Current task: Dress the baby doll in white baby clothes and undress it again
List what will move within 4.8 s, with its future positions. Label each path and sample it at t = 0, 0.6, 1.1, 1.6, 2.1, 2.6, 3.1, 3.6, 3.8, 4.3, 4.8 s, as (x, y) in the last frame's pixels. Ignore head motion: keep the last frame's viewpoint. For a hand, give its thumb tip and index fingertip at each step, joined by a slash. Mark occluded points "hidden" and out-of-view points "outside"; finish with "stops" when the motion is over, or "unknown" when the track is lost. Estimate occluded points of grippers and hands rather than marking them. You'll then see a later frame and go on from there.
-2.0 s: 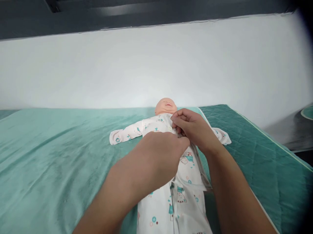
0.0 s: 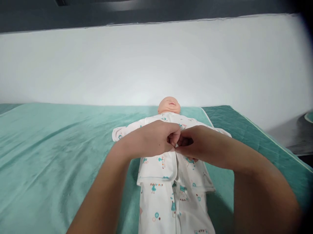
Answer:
left hand: (172, 146)/(173, 148) (178, 141)/(177, 136) (182, 145)/(177, 137) (180, 147)/(178, 138) (184, 150)/(179, 140) (184, 153)/(180, 143) (183, 151)/(180, 144) (176, 148)/(182, 146) (176, 148)/(182, 146) (177, 146)/(179, 146) (175, 147)/(182, 145)
right hand: (179, 149)/(188, 155) (179, 145)/(187, 153) (180, 147)/(185, 152) (181, 149)/(181, 148) (181, 150)/(180, 146) (178, 147)/(178, 146) (178, 147)/(175, 144) (178, 147)/(175, 144) (178, 148)/(176, 144) (178, 150)/(177, 147) (179, 151)/(177, 146)

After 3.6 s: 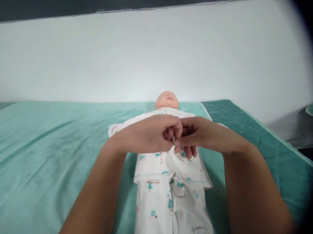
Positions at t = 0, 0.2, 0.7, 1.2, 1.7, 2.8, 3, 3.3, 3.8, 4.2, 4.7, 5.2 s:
white printed baby shirt: (171, 151) (171, 151) (171, 152) (171, 150) (172, 150) (170, 144) (169, 144) (170, 143) stops
left hand: (172, 144)/(179, 143) (172, 145)/(178, 143) (173, 143)/(176, 142) (171, 144)/(178, 142) (174, 142)/(179, 141) (170, 150)/(158, 141) (170, 149)/(159, 141) (171, 147)/(166, 142) (173, 146)/(170, 146) (173, 148)/(170, 148) (173, 148)/(166, 150) (175, 148)/(168, 152)
right hand: (174, 144)/(172, 141) (175, 144)/(172, 141) (174, 147)/(174, 143) (175, 148)/(173, 143) (175, 146)/(176, 143) (174, 154)/(177, 149) (173, 154)/(176, 151) (174, 152)/(175, 149) (175, 152)/(177, 151) (175, 151)/(177, 150) (173, 151)/(178, 150) (174, 146)/(174, 143)

